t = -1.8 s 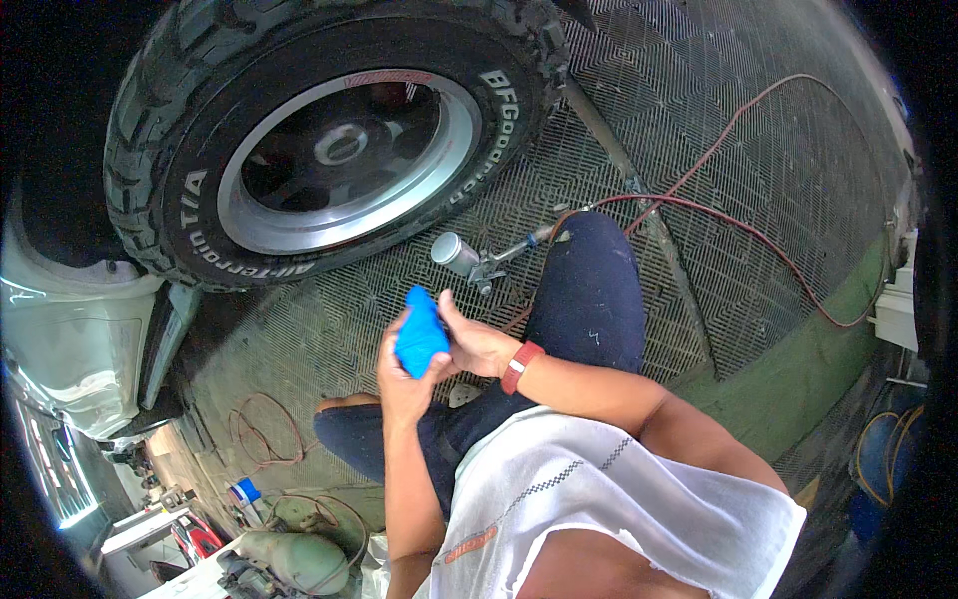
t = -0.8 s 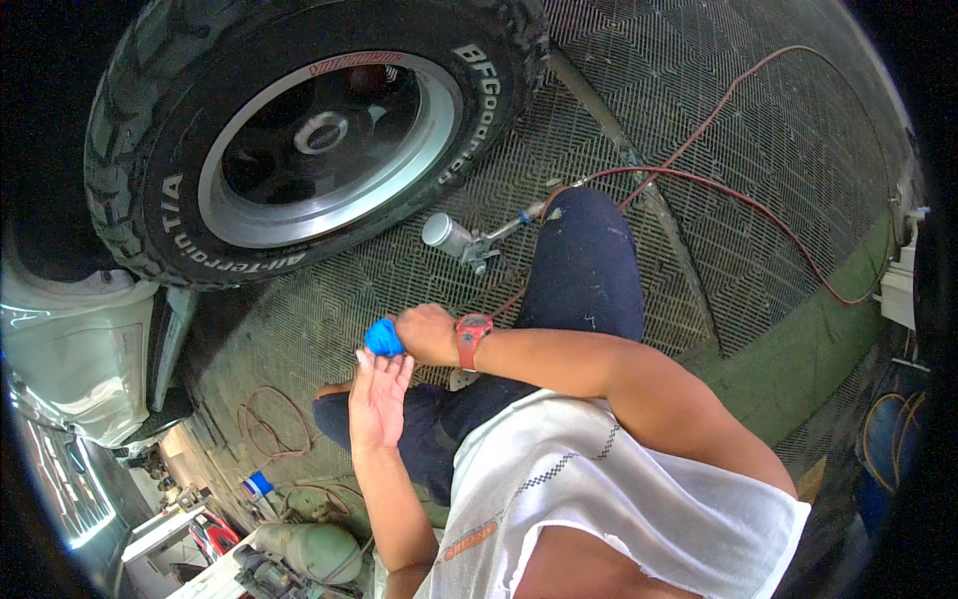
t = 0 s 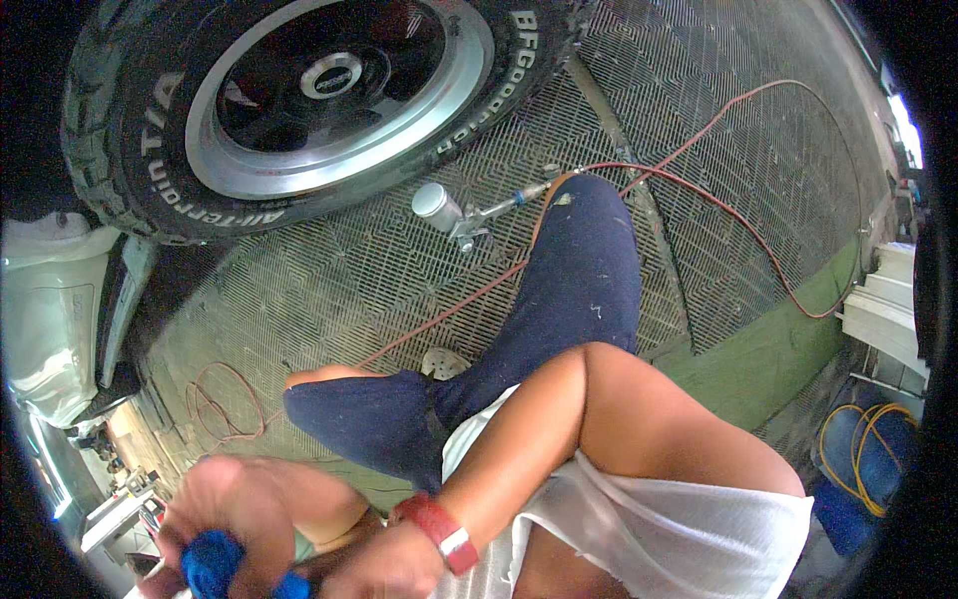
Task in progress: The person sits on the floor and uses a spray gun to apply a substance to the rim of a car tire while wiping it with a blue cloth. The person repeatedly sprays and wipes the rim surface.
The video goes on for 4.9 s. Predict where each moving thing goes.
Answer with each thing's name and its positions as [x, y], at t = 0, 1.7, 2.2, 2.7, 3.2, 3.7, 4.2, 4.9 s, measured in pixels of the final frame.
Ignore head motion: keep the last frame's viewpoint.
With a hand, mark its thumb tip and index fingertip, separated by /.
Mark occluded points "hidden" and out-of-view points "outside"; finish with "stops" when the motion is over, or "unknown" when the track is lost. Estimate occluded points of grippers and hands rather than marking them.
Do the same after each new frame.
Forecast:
blue cloth: [217, 566] [345, 321] [371, 274] [321, 254] [269, 176] [271, 155] [408, 120] [248, 164]
metal spray gun with cup: [463, 223] [463, 223] [485, 217] [401, 202] [419, 179] [444, 165] [468, 150] [433, 163]
left hand: [282, 564]/[238, 558] [325, 335]/[310, 316] [356, 297]/[335, 271] [312, 246]/[311, 239] [276, 192]/[262, 162] [295, 177]/[272, 171] [414, 141]/[391, 131] [257, 203]/[243, 175]
right hand: outside [425, 300]/[422, 280] [502, 235]/[502, 208] [416, 244]/[415, 220] [408, 225]/[391, 169] [425, 210]/[415, 149] [448, 198]/[442, 143] [418, 212]/[405, 154]

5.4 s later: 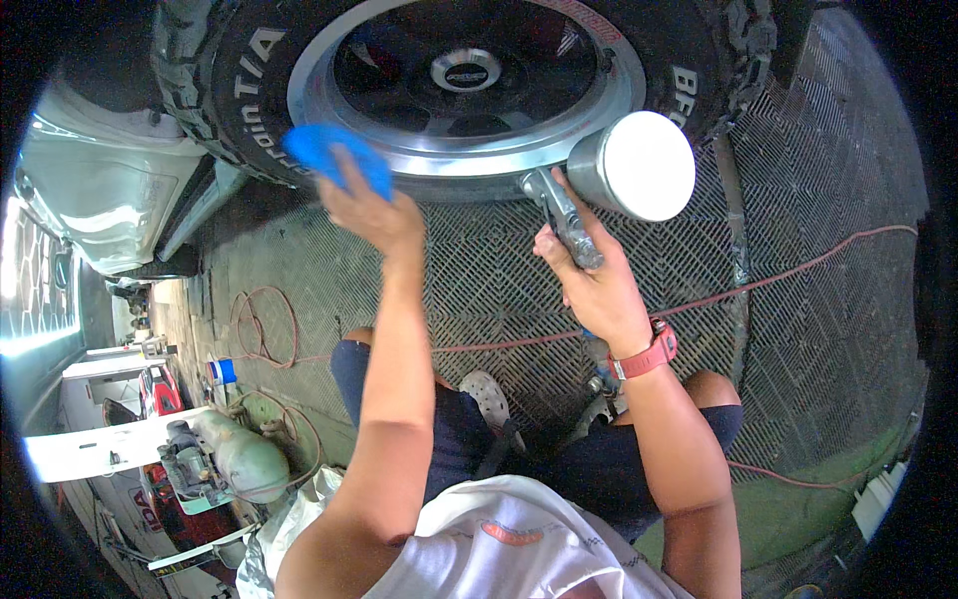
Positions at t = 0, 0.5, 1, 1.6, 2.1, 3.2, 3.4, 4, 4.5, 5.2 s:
blue cloth: [338, 156] [433, 179] [530, 155] [492, 162] [506, 166] [492, 169] [520, 157] [539, 70] [543, 76] [640, 126]
metal spray gun with cup: [579, 204] [608, 206] [666, 196] [637, 197] [658, 192] [690, 202] [689, 202] [708, 201] [715, 200] [738, 201]
left hand: [381, 181]/[353, 144] [478, 183]/[440, 162] [525, 164]/[505, 141] [546, 178]/[505, 148] [528, 207]/[522, 159] [508, 196]/[494, 163] [547, 166]/[513, 141] [511, 29]/[522, 30] [525, 57]/[522, 54] [626, 100]/[634, 98]
right hand: [540, 242]/[556, 178] [575, 236]/[593, 187] [615, 220]/[636, 182] [604, 220]/[611, 203] [621, 208]/[621, 207] [643, 210]/[646, 190] [644, 207]/[638, 201] [659, 207]/[661, 180] [670, 199]/[651, 191] [702, 205]/[714, 163]

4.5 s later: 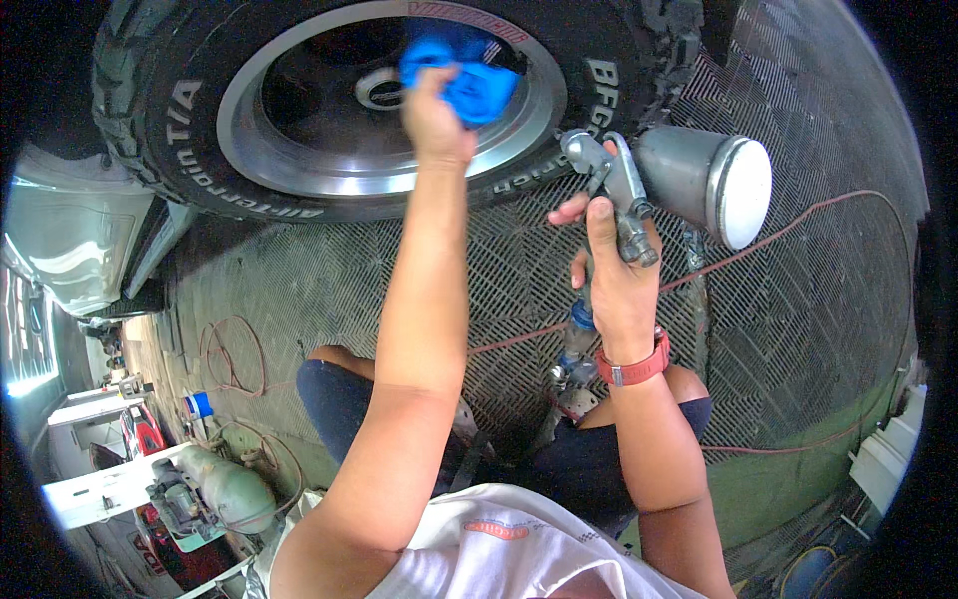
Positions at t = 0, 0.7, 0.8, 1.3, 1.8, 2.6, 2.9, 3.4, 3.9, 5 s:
blue cloth: [467, 85] [565, 124] [518, 94] [248, 163] [420, 98] [266, 122] [301, 126] [273, 183] [357, 251] [381, 268]
metal spray gun with cup: [638, 192] [669, 190] [667, 191] [604, 203] [577, 192] [527, 188] [516, 182] [510, 186] [427, 212] [482, 184]
left hand: [447, 69]/[445, 65] [547, 100]/[557, 96] [482, 60]/[499, 50] [219, 164]/[227, 134] [380, 41]/[397, 31] [244, 127]/[252, 99] [315, 128]/[289, 75] [300, 197]/[253, 180] [362, 248]/[358, 243] [384, 252]/[363, 202]
right hand: [593, 195]/[577, 190] [625, 198]/[641, 153] [627, 197]/[643, 149] [605, 238]/[569, 159] [574, 226]/[546, 155] [504, 211]/[491, 169] [500, 212]/[487, 169] [486, 209]/[475, 177] [430, 222]/[407, 212] [480, 173]/[469, 189]

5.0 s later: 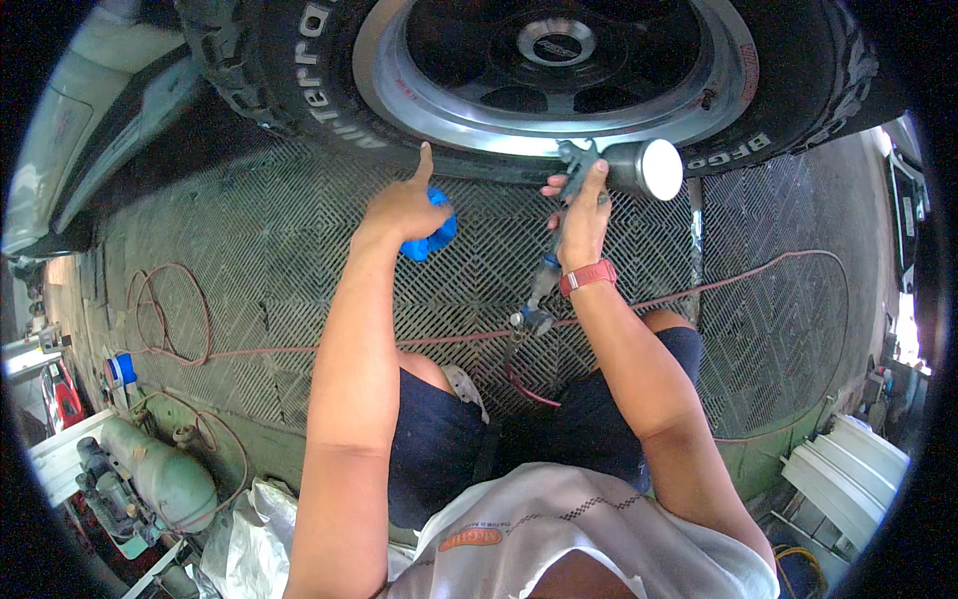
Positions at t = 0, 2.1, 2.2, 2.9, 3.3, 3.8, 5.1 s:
blue cloth: [433, 231] [481, 237] [479, 235] [499, 361] [509, 295] [495, 202] [541, 139]
metal spray gun with cup: [590, 172] [601, 189] [596, 186] [524, 205] [590, 184] [563, 185] [671, 207]
left hand: [446, 213]/[422, 148] [505, 222]/[485, 160] [503, 223]/[484, 163] [509, 353]/[511, 343] [518, 279]/[531, 229] [495, 213]/[475, 147] [568, 180]/[552, 148]
right hand: [602, 163]/[563, 171] [621, 180]/[573, 191] [616, 179]/[568, 189] [529, 190]/[497, 223] [580, 179]/[557, 196] [570, 182]/[540, 213] [692, 206]/[640, 214]

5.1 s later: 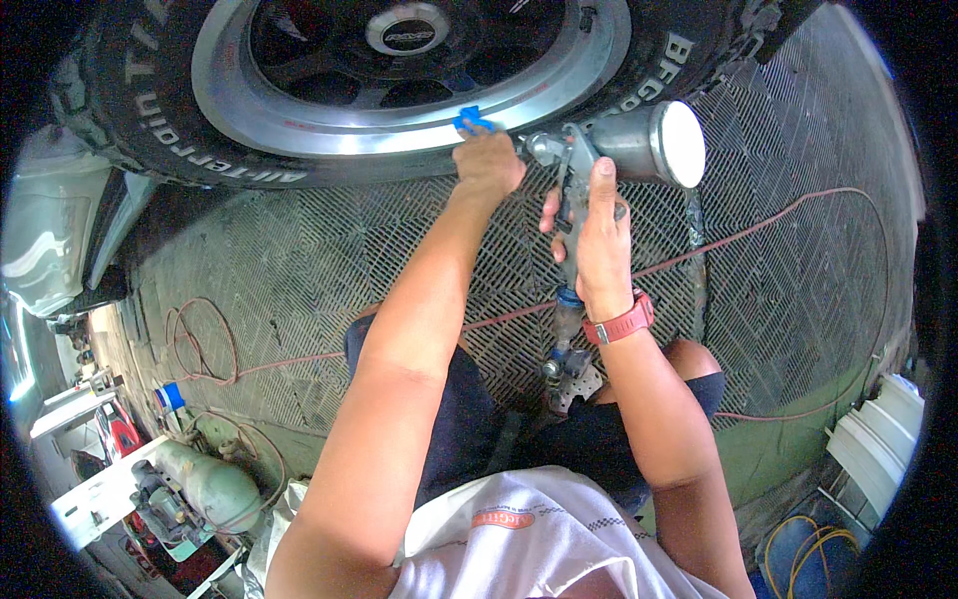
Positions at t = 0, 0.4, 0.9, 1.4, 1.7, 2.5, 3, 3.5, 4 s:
blue cloth: [474, 121] [495, 119] [338, 171] [344, 213] [351, 203] [351, 197] [366, 182] [359, 186] [354, 188]
metal spray gun with cup: [587, 165] [577, 158] [560, 163] [497, 176] [498, 169] [474, 176] [537, 162] [530, 163] [597, 150]
left hand: [511, 157]/[491, 127] [485, 164]/[490, 125] [328, 184]/[319, 175] [351, 193]/[329, 162] [355, 187]/[329, 146] [351, 181]/[325, 153] [353, 171]/[341, 160] stops
right hand: [609, 158]/[555, 182] [595, 155]/[546, 181] [568, 158]/[533, 187] [511, 163]/[475, 196] [509, 160]/[485, 193] [483, 156]/[462, 181] [545, 145]/[521, 166] [535, 146]/[517, 171] [602, 139]/[573, 153]

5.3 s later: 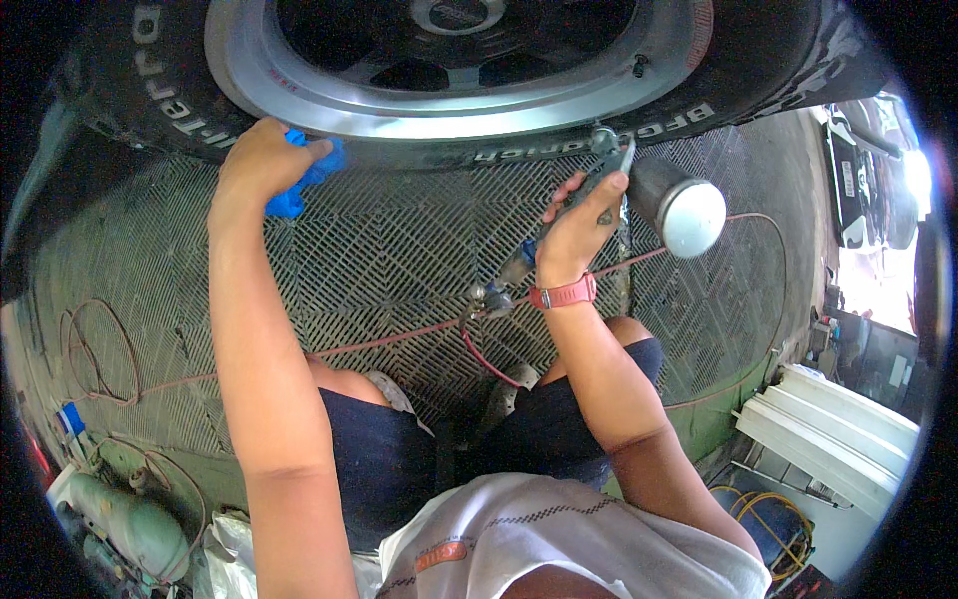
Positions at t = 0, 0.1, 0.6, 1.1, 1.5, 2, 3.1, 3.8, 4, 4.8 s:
metal spray gun with cup: [614, 180] [626, 183] [636, 178] [643, 177] [678, 183] [645, 157] [656, 76] [371, 119] [407, 136] [463, 162]
right hand: [624, 174]/[580, 179] [635, 181]/[589, 182] [655, 182]/[603, 170] [665, 183]/[619, 155] [702, 210]/[665, 136] [668, 164]/[617, 121] [742, 137]/[583, 50] [393, 103]/[339, 170] [421, 122]/[382, 174] [476, 146]/[431, 173]

